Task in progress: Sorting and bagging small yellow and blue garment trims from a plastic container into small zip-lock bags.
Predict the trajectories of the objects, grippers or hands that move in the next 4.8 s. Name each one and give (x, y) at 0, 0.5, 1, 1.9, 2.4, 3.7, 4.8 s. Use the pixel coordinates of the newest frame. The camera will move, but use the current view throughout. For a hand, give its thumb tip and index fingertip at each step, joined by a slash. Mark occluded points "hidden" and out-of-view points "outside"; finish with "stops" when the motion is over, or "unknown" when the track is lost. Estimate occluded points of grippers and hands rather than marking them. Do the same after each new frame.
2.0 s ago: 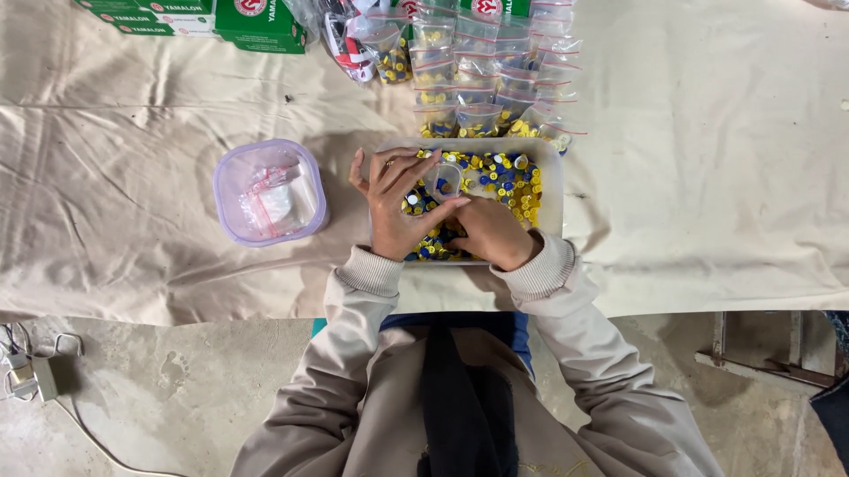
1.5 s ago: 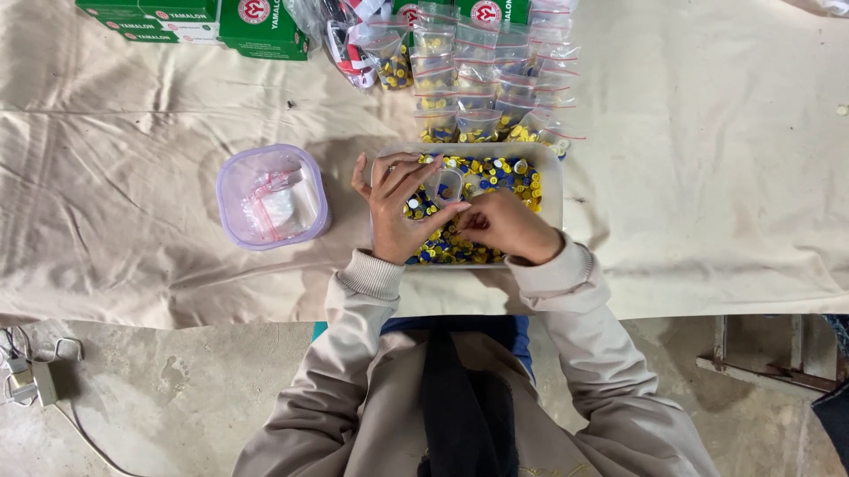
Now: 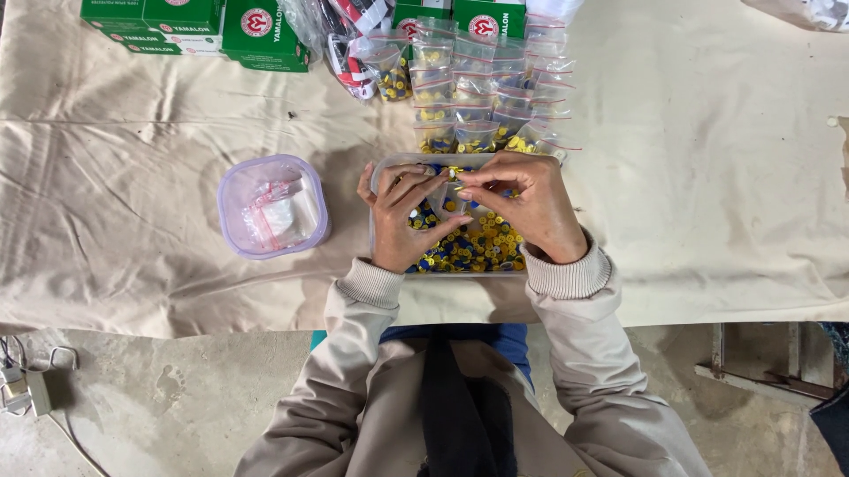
pinch of yellow and blue trims: hidden hidden hidden (482, 197) (469, 192) (466, 186) hidden
right hand: (466, 190)/(459, 172) (458, 189)/(457, 169) (478, 197)/(473, 191) (488, 205)/(487, 198) (470, 198)/(470, 182) (464, 194)/(463, 175) (456, 251)/(459, 236)

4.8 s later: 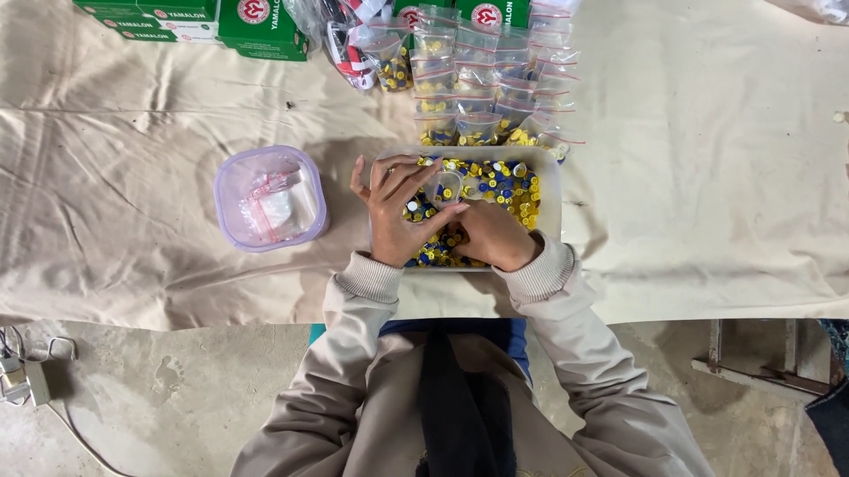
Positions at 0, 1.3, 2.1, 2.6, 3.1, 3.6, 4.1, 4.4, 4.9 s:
pinch of yellow trims: hidden hidden hidden hidden hidden hidden (492, 191) (464, 186) (465, 184)
right hand: (456, 244)/(459, 229) (468, 182)/(468, 167) (463, 182)/(460, 174) (462, 184)/(456, 156) (502, 236)/(494, 218) (483, 242)/(483, 240) (490, 194)/(490, 183) (460, 191)/(462, 175) (464, 187)/(466, 176)

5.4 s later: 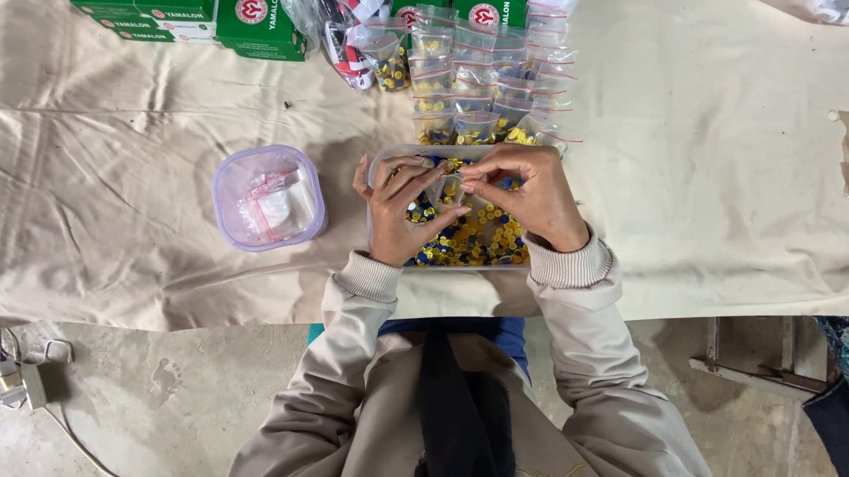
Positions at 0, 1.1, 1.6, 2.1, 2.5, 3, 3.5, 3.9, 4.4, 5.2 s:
small clear zip-lock bag: (448, 191) (434, 181) (440, 185) (450, 192) stops
pinch of yellow and blue trims: hidden hidden (463, 219) (478, 192) (474, 192) (467, 183) (464, 183) (466, 192) hidden hidden
left hand: (465, 203)/(449, 165) (456, 193)/(431, 153) (459, 198)/(438, 158) (459, 202)/(447, 167) (461, 202)/(449, 164) (465, 206)/(450, 175) (464, 209)/(453, 170) (462, 205)/(450, 172) (461, 204)/(452, 169) (459, 206)/(446, 165)
right hand: (463, 184)/(460, 170) (429, 251)/(428, 240) (463, 222)/(462, 214) (481, 197)/(476, 181) (474, 193)/(467, 178) (466, 187)/(457, 170) (463, 184)/(454, 172) (469, 189)/(457, 175) (453, 174)/(449, 154) (457, 248)/(456, 223)

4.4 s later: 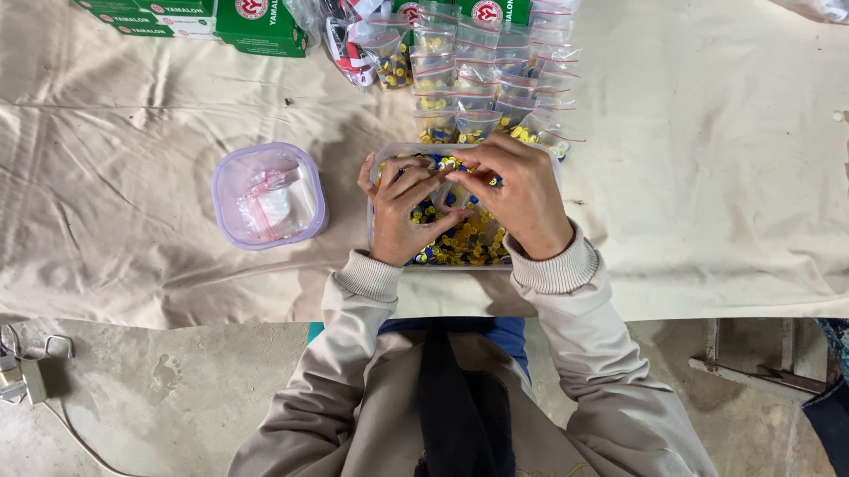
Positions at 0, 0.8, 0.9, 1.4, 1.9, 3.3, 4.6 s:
pinch of yellow trims: hidden hidden hidden (469, 224) (473, 183) (464, 185) hidden
left hand: (462, 204)/(453, 168) (461, 205)/(448, 164) (464, 206)/(451, 163) (466, 206)/(452, 164) (466, 207)/(453, 171) (463, 206)/(450, 168) (470, 212)/(475, 182)
right hand: (454, 173)/(451, 153) (457, 247)/(457, 222) (458, 245)/(460, 227) (466, 226)/(468, 221) (475, 191)/(476, 174) (462, 187)/(462, 173) (474, 187)/(473, 182)

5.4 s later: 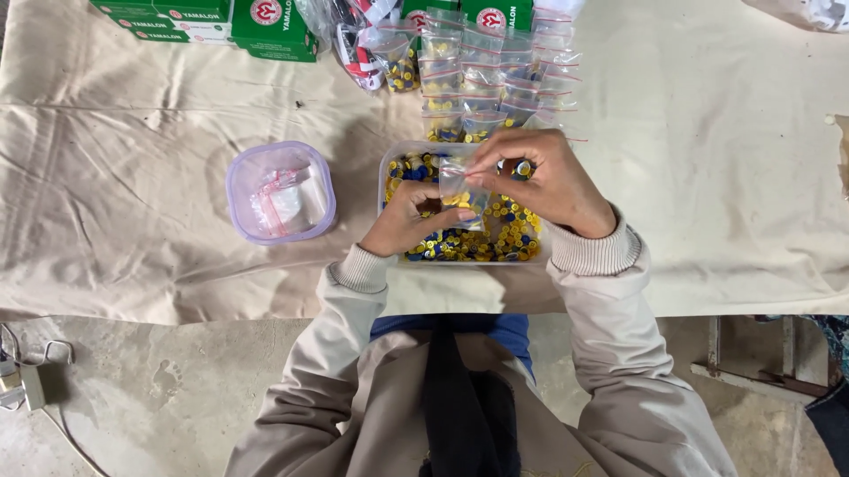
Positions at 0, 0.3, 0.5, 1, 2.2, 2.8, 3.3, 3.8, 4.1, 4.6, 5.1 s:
small clear zip-lock bag: (462, 189) (446, 168) (402, 60) (392, 74) hidden (374, 42) (400, 68) stops
small clear zip-lock bag: hidden hidden hidden hidden hidden (287, 183) (360, 192) (424, 216) (444, 216) (426, 217) (450, 226)
left hand: (465, 212)/(474, 200) (458, 217)/(441, 172) (337, 172)/(327, 148) (283, 205)/(275, 198) (289, 202)/(288, 187) (288, 200)/(278, 180) (346, 189)/(337, 168) (452, 207)/(413, 169) (455, 223)/(439, 189) (451, 232)/(460, 202) (433, 213)/(440, 185)
right hand: (469, 180)/(463, 175) (450, 151)/(442, 109) (416, 52)/(410, 14) (398, 70)/(386, 63) (374, 79)/(388, 75) (384, 78)/(373, 63) (381, 253)/(383, 222) (442, 225)/(431, 226) (460, 219)/(447, 212) (451, 227)/(444, 216) (464, 238)/(468, 217)

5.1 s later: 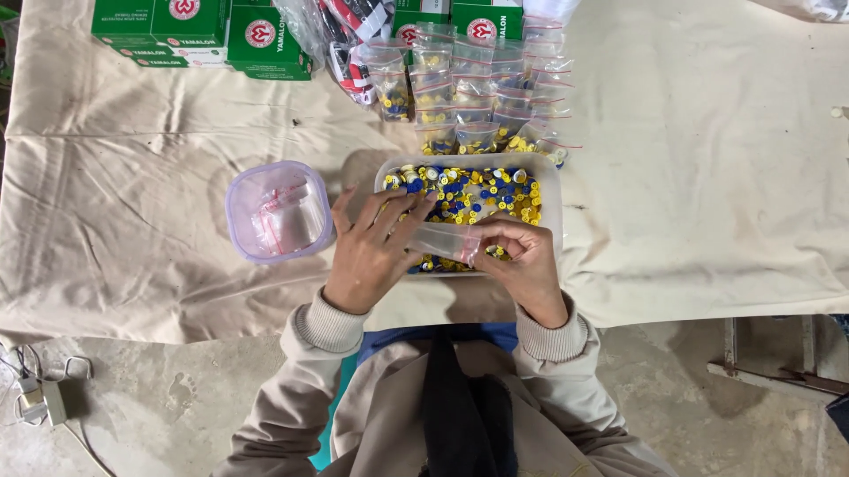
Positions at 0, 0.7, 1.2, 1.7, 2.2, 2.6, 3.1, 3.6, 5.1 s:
small clear zip-lock bag: (444, 241) (405, 187) (411, 196) (453, 218) (460, 220) (460, 219) (459, 220) (460, 219) (446, 213)
pinch of yellow and blue trims: hidden hidden hidden (484, 211) (473, 209) (473, 211) (469, 220) (467, 221) hidden
left hand: (427, 228)/(432, 201) (418, 199)/(393, 174) (427, 208)/(397, 177) (462, 232)/(444, 201) (472, 236)/(453, 203) (470, 235)/(452, 202) (470, 235)/(452, 202) (468, 233)/(451, 202) (456, 223)/(435, 190)
right hand: (458, 253)/(462, 232) (468, 224)/(462, 213) (420, 254)/(423, 253) (490, 217)/(487, 206) (471, 217)/(472, 198) (474, 220)/(466, 198) (473, 223)/(470, 213) (471, 223)/(471, 214) (454, 256)/(454, 249)

